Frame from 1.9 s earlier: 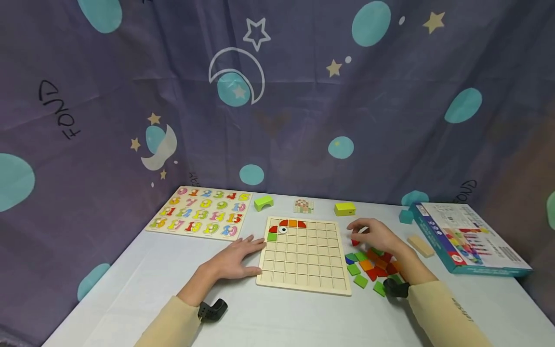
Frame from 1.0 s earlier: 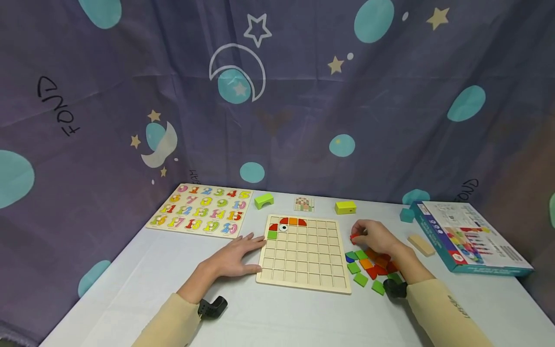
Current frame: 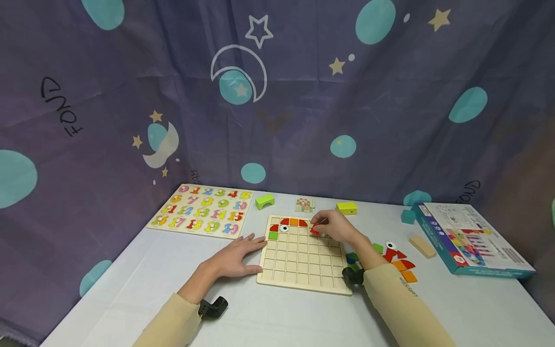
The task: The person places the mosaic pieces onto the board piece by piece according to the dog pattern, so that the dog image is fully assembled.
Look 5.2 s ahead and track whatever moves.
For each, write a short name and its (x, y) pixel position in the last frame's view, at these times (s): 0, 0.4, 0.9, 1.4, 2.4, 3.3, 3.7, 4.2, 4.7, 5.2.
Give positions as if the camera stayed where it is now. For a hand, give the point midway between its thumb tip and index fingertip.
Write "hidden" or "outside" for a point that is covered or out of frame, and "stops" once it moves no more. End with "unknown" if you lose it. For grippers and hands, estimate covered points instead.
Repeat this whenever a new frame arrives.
red quarter-circle mosaic tile: (315, 232) (305, 230) stops
right hand: (320, 227) (310, 227) (307, 228) (309, 232) (394, 244) (405, 252) (406, 253) (405, 250) (381, 247) (371, 244)

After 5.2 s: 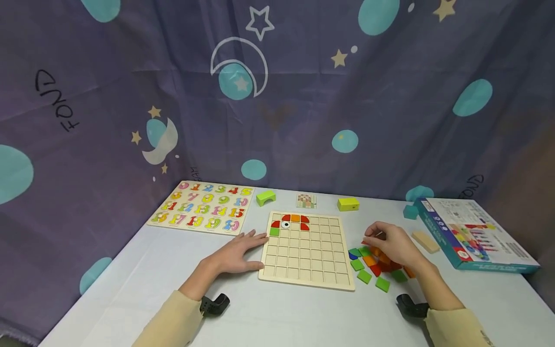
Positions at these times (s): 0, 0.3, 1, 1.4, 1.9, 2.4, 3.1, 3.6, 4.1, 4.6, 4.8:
red quarter-circle mosaic tile: (304, 227) (304, 227) (304, 227) (304, 227) (304, 227) (304, 227) (304, 227) (304, 225) (324, 225) (353, 237) (355, 237)
right hand: (374, 241) (383, 241) (413, 246) (403, 241) (357, 227) (320, 225) (310, 229) (309, 227) (330, 223) (359, 235) (365, 233)

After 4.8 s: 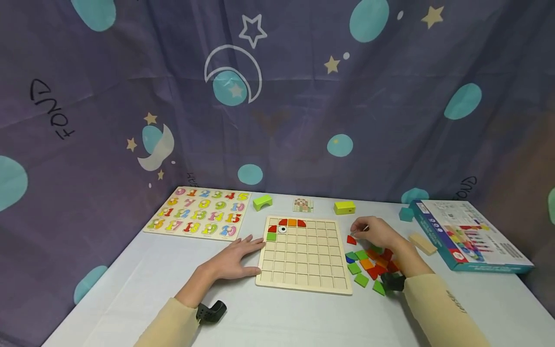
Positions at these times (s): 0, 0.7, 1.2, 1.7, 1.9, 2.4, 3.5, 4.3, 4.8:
round white eye tile: (388, 243) (388, 243) (388, 242) (378, 236) (362, 233) (319, 229) (301, 230) stops
right hand: (361, 236) (393, 240) (396, 243) (385, 237) (369, 233) (328, 228) (310, 230) (366, 232) (400, 244)

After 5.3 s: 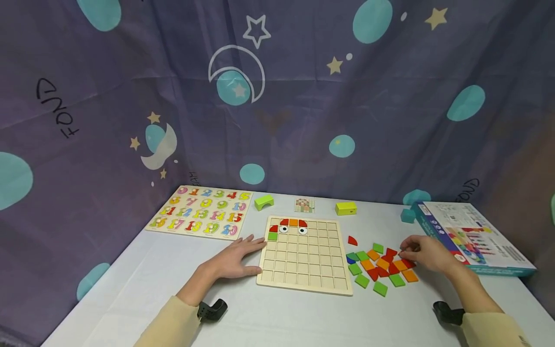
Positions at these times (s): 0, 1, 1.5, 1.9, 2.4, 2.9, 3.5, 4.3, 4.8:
red triangle mosaic tile: (403, 253) (382, 238) (330, 228) (307, 228) (294, 229) stops
right hand: (409, 252) (387, 240) (338, 227) (316, 226) (301, 228) (301, 230) (327, 227) (356, 241) (357, 241)

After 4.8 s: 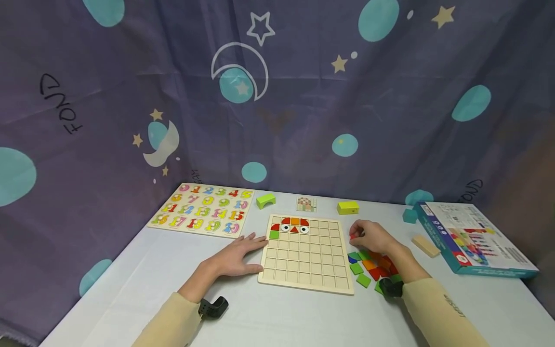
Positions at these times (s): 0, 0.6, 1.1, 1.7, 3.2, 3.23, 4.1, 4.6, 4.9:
red quarter-circle mosaic tile: (354, 237) (331, 235) (308, 236) (304, 239) stops
right hand: (359, 241) (337, 231) (315, 232) (310, 236) (391, 246) (393, 247) (397, 253) (396, 253) (394, 247)

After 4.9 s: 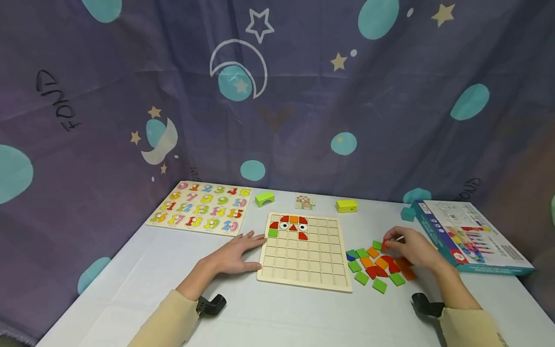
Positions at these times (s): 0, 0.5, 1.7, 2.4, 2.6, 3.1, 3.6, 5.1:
red quarter-circle mosaic tile: (386, 244) (343, 234) (301, 244) stops
right hand: (392, 245) (350, 234) (309, 243) (309, 243) (309, 244) (319, 236) (342, 233) (392, 256)

